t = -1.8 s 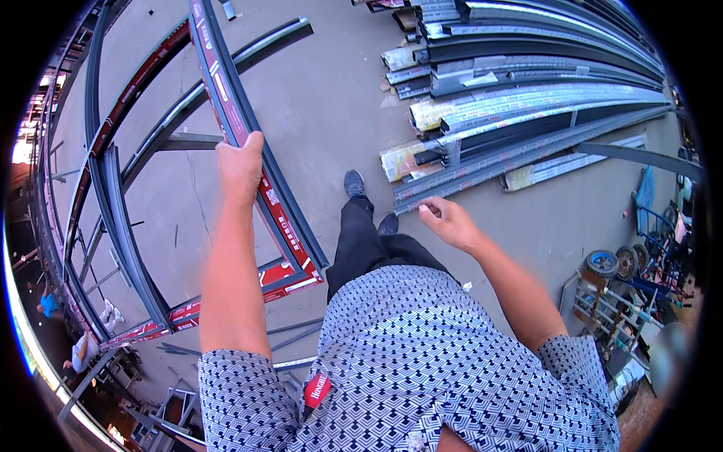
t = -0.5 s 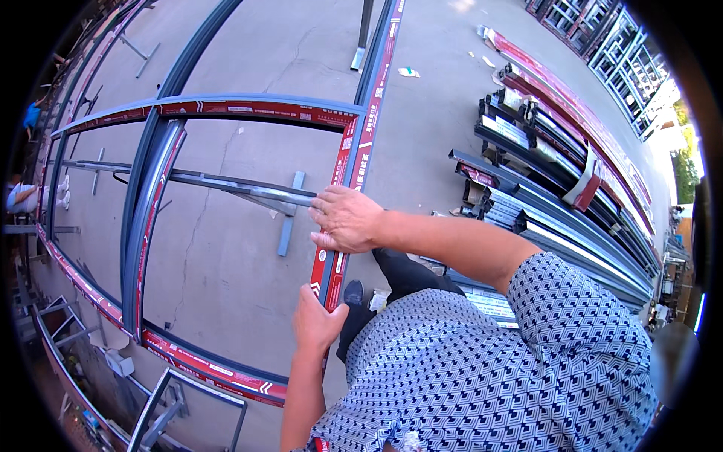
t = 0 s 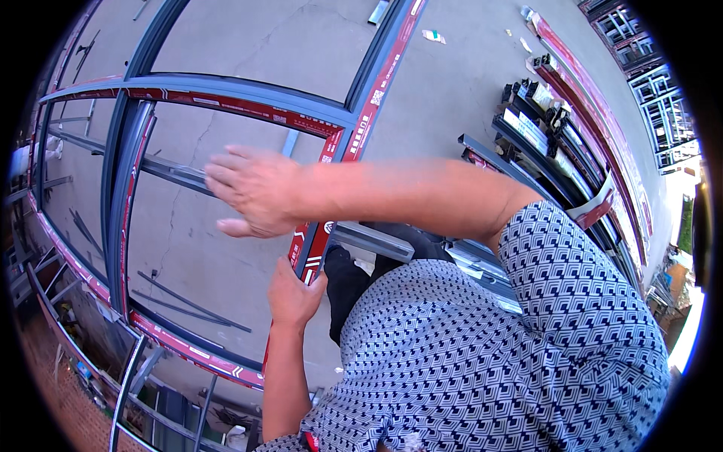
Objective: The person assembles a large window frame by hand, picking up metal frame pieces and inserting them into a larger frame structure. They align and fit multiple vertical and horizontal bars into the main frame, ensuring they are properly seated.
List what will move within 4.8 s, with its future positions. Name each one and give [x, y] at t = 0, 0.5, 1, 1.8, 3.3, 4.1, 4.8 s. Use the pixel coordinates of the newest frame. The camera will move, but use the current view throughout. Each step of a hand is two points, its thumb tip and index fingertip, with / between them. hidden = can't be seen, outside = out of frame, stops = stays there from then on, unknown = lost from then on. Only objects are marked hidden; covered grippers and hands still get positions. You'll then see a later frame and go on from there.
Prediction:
large gray window frame with red film: [127, 85] [130, 84] [123, 91] [130, 81] [138, 74] [138, 75] [305, 284]
left hand: [321, 272]/[294, 262] [322, 276]/[295, 262] [324, 279]/[297, 266] [324, 279]/[296, 268] [337, 256]/[302, 254] [322, 250]/[303, 266] [334, 232]/[315, 242]
right hand: [227, 226]/[217, 176] [258, 191]/[260, 162] [286, 208]/[295, 182] [298, 241]/[326, 211] [340, 233]/[317, 217] [341, 239]/[321, 226] [352, 212]/[324, 203]

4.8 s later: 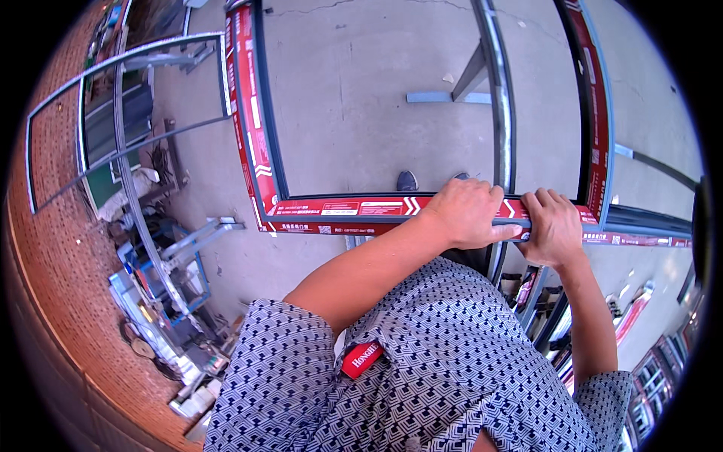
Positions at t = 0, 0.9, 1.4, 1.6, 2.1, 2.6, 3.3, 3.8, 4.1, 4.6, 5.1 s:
large gray window frame with red film: [429, 207] outside outside outside outside outside [553, 3] hidden hidden hidden hidden
left hand: [514, 232]/[482, 204] [425, 211]/[403, 199] [426, 225]/[405, 199] [416, 216]/[409, 194] [407, 215]/[405, 195] [405, 216]/[400, 199] [394, 218]/[381, 195] [373, 216]/[367, 191] [371, 217]/[363, 190] [371, 221]/[358, 196] [461, 215]/[463, 183]
right hand: [525, 234]/[529, 206] [463, 218]/[488, 186] [468, 207]/[489, 193] [469, 205]/[491, 193] [470, 205]/[486, 196] [469, 200]/[482, 194] [469, 186]/[479, 153] [514, 166]/[519, 157] [508, 169]/[516, 182] [504, 181]/[515, 200] [501, 167]/[509, 178]

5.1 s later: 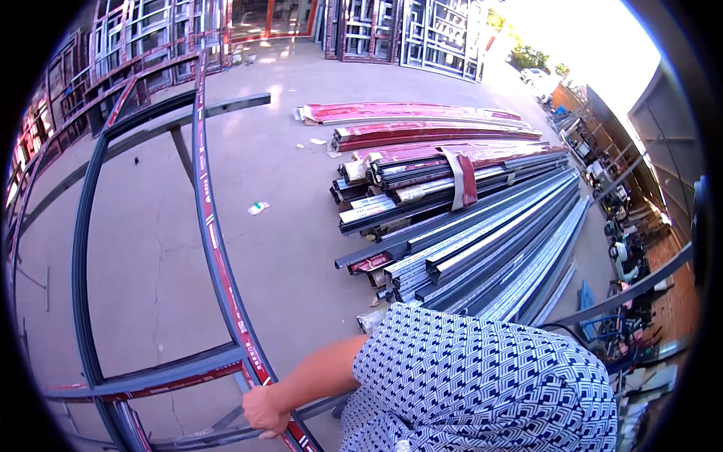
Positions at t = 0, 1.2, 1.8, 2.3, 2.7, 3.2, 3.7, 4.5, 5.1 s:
large gray window frame with red film: [97, 392] [103, 380] [102, 371] [100, 362] [99, 364] [100, 398] [100, 404] [98, 399] [97, 413]
left hand: [319, 430]/[297, 436] [301, 385]/[282, 388] [300, 382]/[283, 386] [297, 381]/[282, 385] [297, 383]/[284, 388] outside outside outside outside
right hand: [267, 435]/[272, 418] [259, 432]/[258, 414] [255, 432]/[257, 413] [252, 431]/[254, 413] [253, 432]/[257, 414] [261, 430]/[270, 410] [268, 434]/[277, 412] [283, 439]/[285, 410] outside/[313, 449]

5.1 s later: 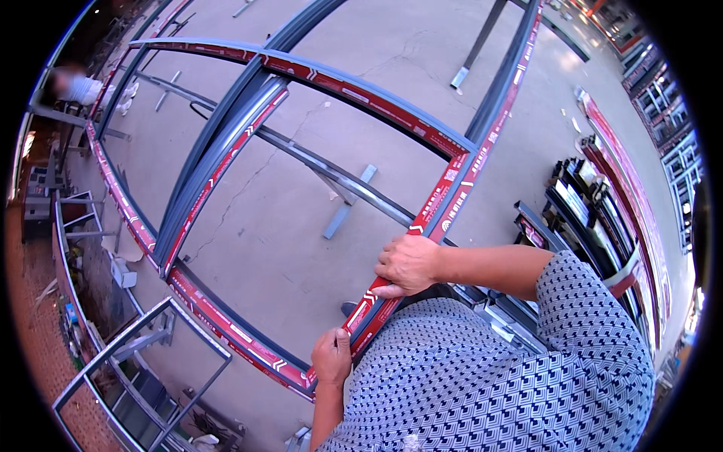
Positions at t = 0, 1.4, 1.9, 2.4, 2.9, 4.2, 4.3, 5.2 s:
large gray window frame with red film: [260, 56] [242, 72] [253, 92] [233, 102] [246, 76] [262, 60] stops
short metal bar with red film: [217, 175] [217, 175] [217, 175] [217, 175] [217, 175] [230, 195] [233, 195] [219, 200]
short gray metal bar: [207, 169] [207, 169] [207, 169] [207, 169] [207, 169] [207, 169] [207, 169] [214, 185]
left hand: [342, 329]/[341, 333] [335, 354]/[324, 341] [332, 337]/[330, 329] [314, 358]/[311, 341] [257, 370]/[254, 360] [151, 267]/[156, 261] [153, 257]/[158, 249] [181, 246]/[185, 235]
right hand: [376, 294]/[393, 273] [345, 312]/[367, 303] [325, 312]/[339, 310] [334, 307]/[345, 305] [349, 317]/[361, 317] [203, 220]/[215, 217] [208, 221]/[216, 218] [193, 226]/[202, 221]

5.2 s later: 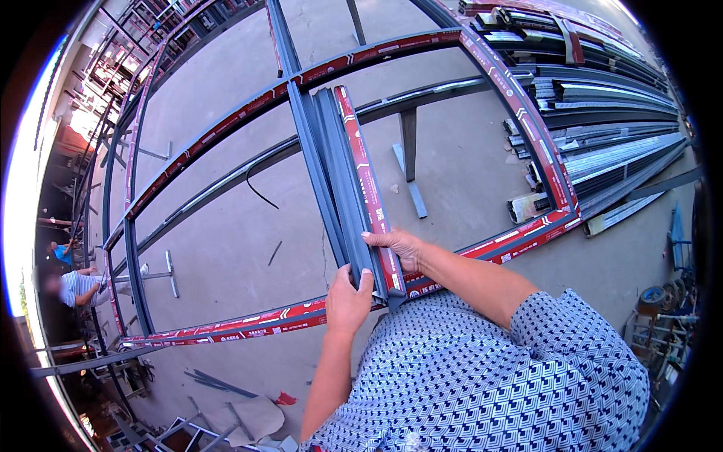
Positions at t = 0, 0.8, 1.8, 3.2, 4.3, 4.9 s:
short metal bar with red film: [367, 186] [390, 181] [391, 169] [373, 180] [332, 184] [343, 201]
short gray metal bar: [345, 190] [345, 192] [273, 233] [262, 237] [267, 242] [267, 242]
left hand: [368, 269]/[352, 270] [371, 282]/[362, 283] [309, 319]/[298, 319] [279, 310]/[272, 317] [316, 302]/[309, 305] [328, 300]/[320, 303]
right hand: [364, 235]/[359, 237] [402, 218]/[401, 225] [409, 219]/[419, 214] [392, 213]/[380, 212] [335, 218]/[353, 220] [330, 216]/[352, 219]

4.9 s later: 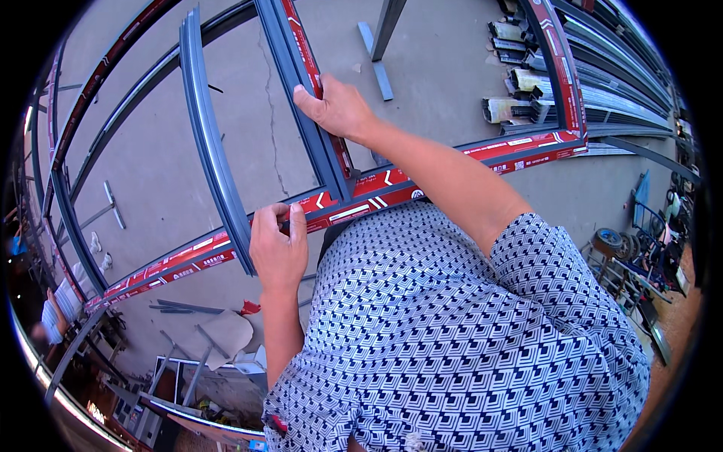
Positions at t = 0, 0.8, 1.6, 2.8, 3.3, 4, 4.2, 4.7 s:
large gray window frame with red film: [260, 6] [260, 6] [260, 6] [260, 6] [260, 6] [260, 6] [260, 6] outside
short metal bar with red film: [313, 73] [314, 70] [295, 28] [317, 77] [319, 82] [296, 42] [286, 40] [281, 30]
left hand: [296, 207]/[285, 211] [329, 187]/[313, 190] [341, 148]/[313, 158] [339, 136]/[305, 142] [337, 115]/[312, 136] [330, 116]/[296, 120] [323, 117]/[286, 110] [325, 130]/[274, 111]
right hand: [295, 92]/[321, 97] [296, 88]/[326, 97] [279, 39]/[302, 15] outside outside [304, 34]/[315, 20] [421, 51]/[434, 30] [550, 92]/[566, 69]

